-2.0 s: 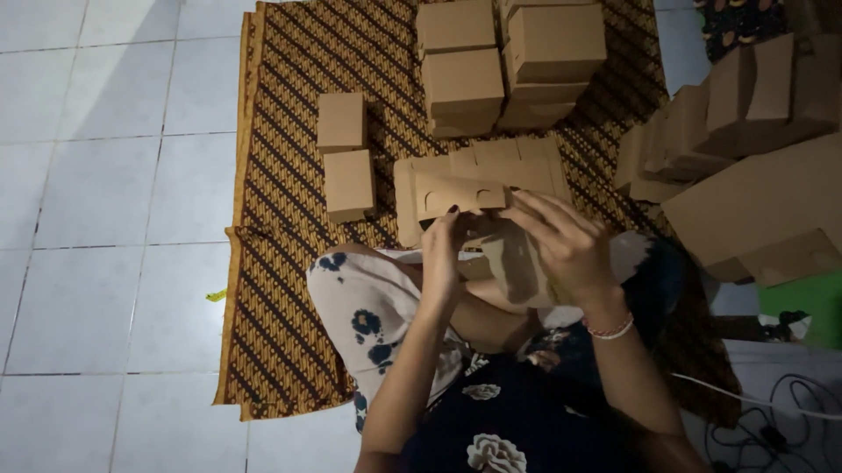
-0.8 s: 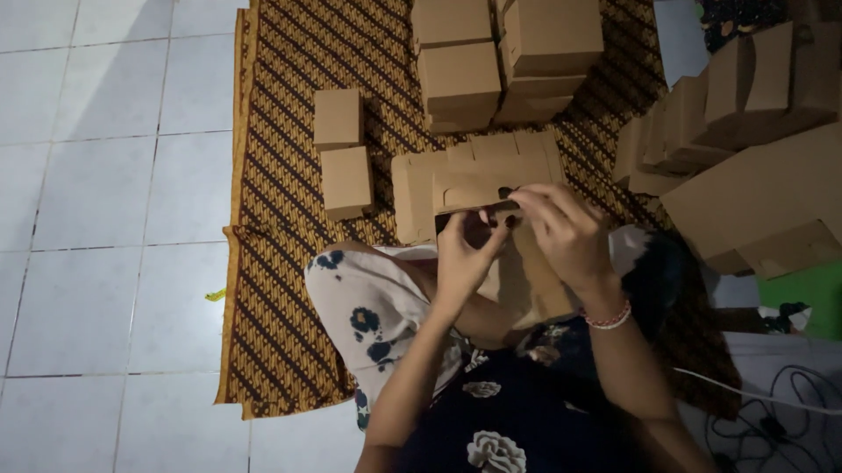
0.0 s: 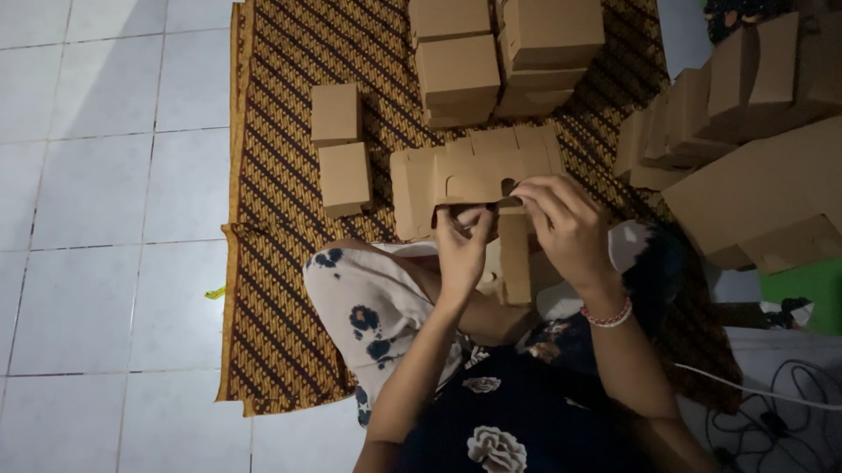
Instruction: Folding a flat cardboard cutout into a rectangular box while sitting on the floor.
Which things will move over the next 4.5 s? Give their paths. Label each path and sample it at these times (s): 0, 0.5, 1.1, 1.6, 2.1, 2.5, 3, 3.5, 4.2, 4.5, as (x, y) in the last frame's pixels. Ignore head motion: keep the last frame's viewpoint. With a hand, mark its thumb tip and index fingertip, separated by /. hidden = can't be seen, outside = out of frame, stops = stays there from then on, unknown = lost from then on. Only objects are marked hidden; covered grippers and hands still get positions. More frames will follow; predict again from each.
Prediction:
brown cardboard folding box: (496, 219) (497, 220) (493, 216) (504, 214) (516, 222) (540, 219) (548, 191) (530, 201) (522, 204) (511, 208)
left hand: (486, 216)/(459, 195) (484, 217)/(457, 193) (466, 198)/(456, 222) (444, 206)/(465, 203) (445, 211)/(468, 209) (468, 217)/(497, 208) (394, 223)/(383, 191) (430, 223)/(448, 203) (447, 216)/(431, 191) (455, 209)/(429, 194)
right hand: (523, 191)/(513, 191) (517, 195)/(508, 194) (535, 211)/(518, 183) (546, 228)/(561, 179) (580, 254)/(556, 207) (587, 214)/(595, 199) (597, 194)/(598, 187) (574, 198)/(592, 186) (596, 204)/(607, 170) (580, 227)/(584, 182)

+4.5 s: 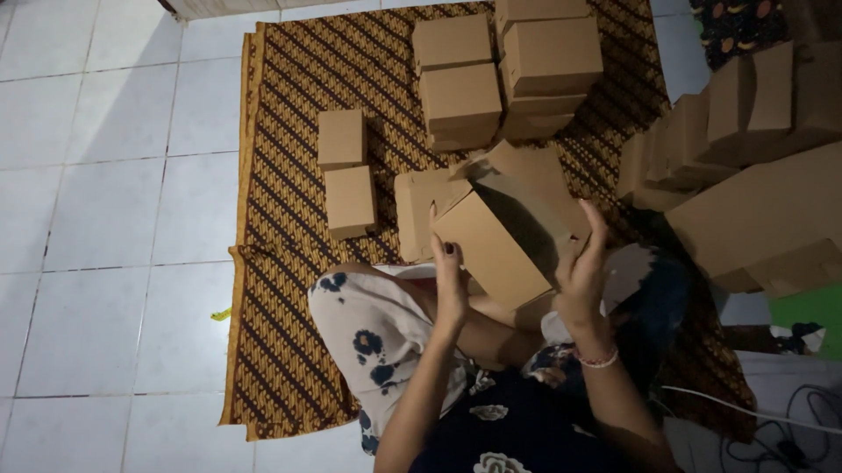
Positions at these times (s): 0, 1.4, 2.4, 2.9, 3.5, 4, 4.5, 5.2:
brown cardboard folding box: (510, 227) (510, 244) (509, 247) (510, 249) (515, 253) (514, 226) (518, 223) (487, 234)
left hand: (454, 230)/(430, 214) (491, 195)/(479, 164) (460, 184)/(472, 178) (458, 198)/(478, 172) (456, 198)/(435, 153) (384, 251)/(406, 219) (457, 251)/(451, 236) (444, 234)/(439, 212)
right hand: (580, 246)/(582, 202) (584, 240)/(581, 207) (585, 241)/(584, 201) (589, 243)/(589, 200) (595, 235)/(598, 198) (604, 226)/(613, 210) (598, 241)/(639, 203) (561, 267)/(540, 226)

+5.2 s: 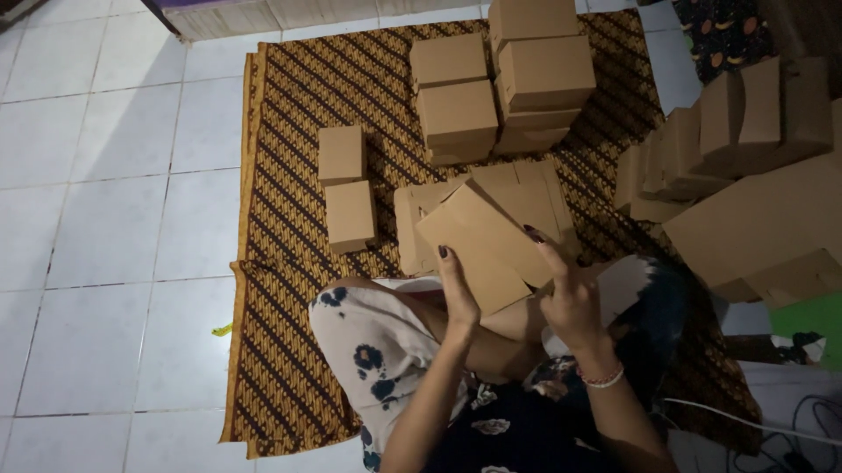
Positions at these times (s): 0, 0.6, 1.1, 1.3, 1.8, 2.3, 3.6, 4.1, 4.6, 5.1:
brown cardboard folding box: (487, 246) (486, 244) (479, 244) (479, 244) (474, 238) (470, 228) (436, 55) (437, 58) (438, 50) (438, 50)
left hand: (444, 245)/(439, 223) (445, 245)/(441, 220) (440, 245)/(435, 220) (438, 247)/(436, 224) (437, 234)/(431, 214) (416, 234)/(410, 223) (398, 219)/(395, 227) (398, 220)/(401, 225) (405, 225)/(408, 225) (391, 233)/(396, 234)
right hand: (561, 277)/(539, 237) (558, 278)/(542, 236) (543, 281)/(521, 241) (544, 285)/(518, 243) (537, 285)/(505, 236) (511, 286)/(491, 249) (453, 58)/(476, 82) (459, 66)/(479, 80) (466, 180)/(480, 164) (517, 233)/(552, 217)

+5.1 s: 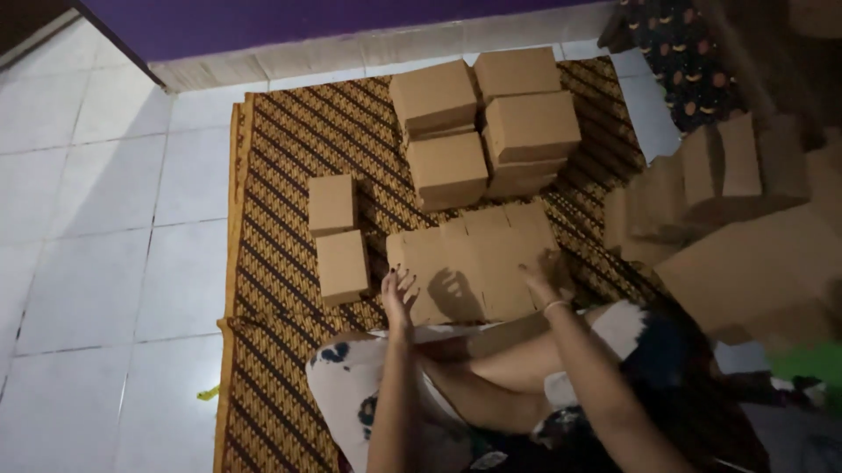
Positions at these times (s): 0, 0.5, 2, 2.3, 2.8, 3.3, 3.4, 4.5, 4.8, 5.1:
brown cardboard box cutout: (476, 265) (474, 258) (472, 255) (471, 253) (466, 254) (471, 246) (471, 245) (474, 208) (462, 255) (447, 257)
left hand: (394, 269)/(397, 269) (397, 266)/(396, 266) (406, 266)/(403, 262) (410, 267)/(407, 262) (410, 268)/(405, 262) (412, 268)/(408, 262) (412, 268)/(408, 262) (428, 273)/(420, 259) (482, 299)/(435, 258) (432, 309)/(411, 281)
right hand: (516, 262)/(549, 246) (521, 273)/(554, 253) (554, 243)/(554, 243) (550, 242)/(554, 221) (528, 247)/(541, 243) (544, 235)/(554, 222) (546, 237)/(550, 229) (562, 228)/(564, 214) (507, 305)/(500, 290) (478, 351)/(454, 328)

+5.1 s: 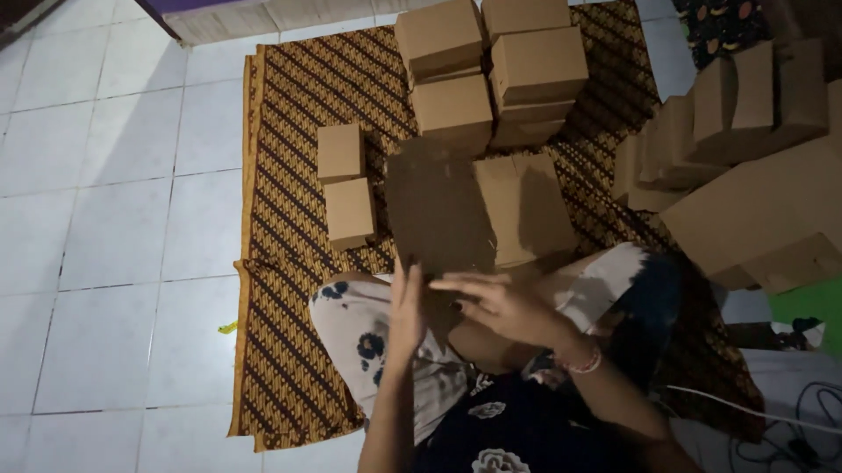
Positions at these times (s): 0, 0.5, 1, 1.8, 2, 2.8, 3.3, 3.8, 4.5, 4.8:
brown cardboard box cutout: (441, 217) (467, 252) (475, 242) (467, 248) (470, 253) (471, 241) (456, 218) (454, 216) stops
left hand: (421, 265)/(403, 239) (431, 287)/(453, 266) (426, 267)/(423, 225) (419, 241)/(455, 252) (413, 235)/(454, 261) (444, 256)/(439, 245) (487, 263)/(492, 241) (485, 260)/(482, 235) stops
right hand: (464, 305)/(441, 283) (530, 214)/(521, 181) (541, 210)/(533, 207) (518, 230)/(513, 232) (510, 238)/(508, 242) (532, 218)/(528, 222) (527, 221)/(531, 221) (512, 229)/(514, 227) stops

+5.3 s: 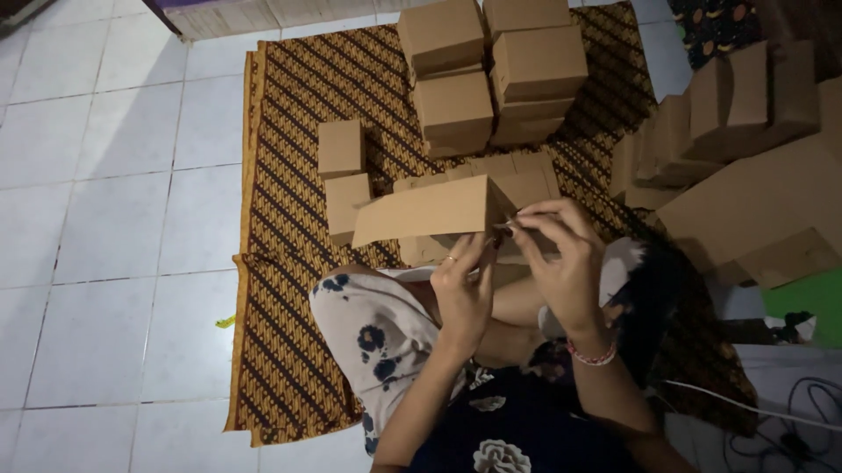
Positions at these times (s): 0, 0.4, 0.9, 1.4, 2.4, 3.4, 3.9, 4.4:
brown cardboard box cutout: (457, 209) (458, 203) (455, 204) (453, 208) (533, 209) (491, 207) (474, 233) (474, 238)
left hand: (489, 247)/(486, 222) (487, 246)/(480, 216) (494, 249)/(477, 220) (498, 252)/(479, 220) (489, 257)/(483, 238) (528, 274)/(513, 275) (524, 253)/(508, 262) (517, 238)/(515, 253)
right hand: (510, 225)/(514, 221) (503, 224)/(507, 220) (509, 225)/(507, 226) (494, 233)/(491, 230) (621, 206)/(631, 195) (518, 247)/(515, 246) (535, 221)/(528, 220) (532, 225)/(527, 225)

